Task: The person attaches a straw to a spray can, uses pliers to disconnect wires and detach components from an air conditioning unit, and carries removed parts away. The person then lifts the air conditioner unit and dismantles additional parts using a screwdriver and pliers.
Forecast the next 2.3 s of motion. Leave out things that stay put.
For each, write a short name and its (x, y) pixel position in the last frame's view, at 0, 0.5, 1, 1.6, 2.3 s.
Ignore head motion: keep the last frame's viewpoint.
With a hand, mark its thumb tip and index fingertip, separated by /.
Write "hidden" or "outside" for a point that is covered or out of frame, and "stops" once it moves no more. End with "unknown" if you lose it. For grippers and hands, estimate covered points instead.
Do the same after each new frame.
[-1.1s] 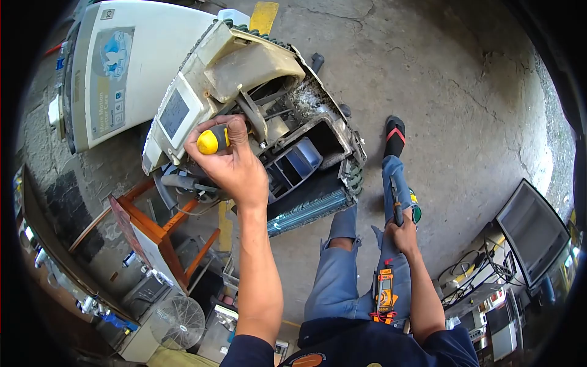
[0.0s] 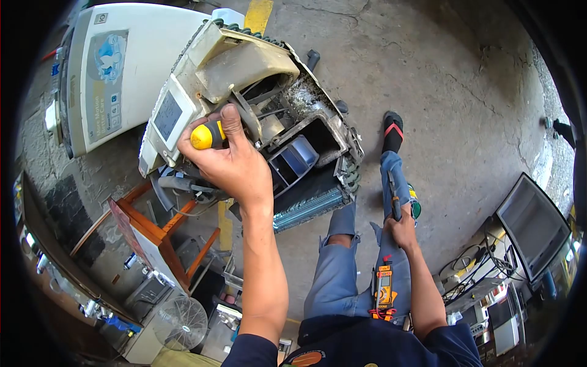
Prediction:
pliers with black and orange handles: (395, 201) (395, 201) (393, 198) (402, 163) (157, 211)
left hand: (233, 106)/(206, 121) (233, 107)/(207, 121) (237, 108)/(217, 123) (236, 104)/(225, 127) (236, 105)/(230, 128)
right hand: (393, 220)/(393, 217) (393, 221)/(392, 219) (389, 214)/(392, 210) (396, 206)/(411, 174) (244, 220)/(187, 191)

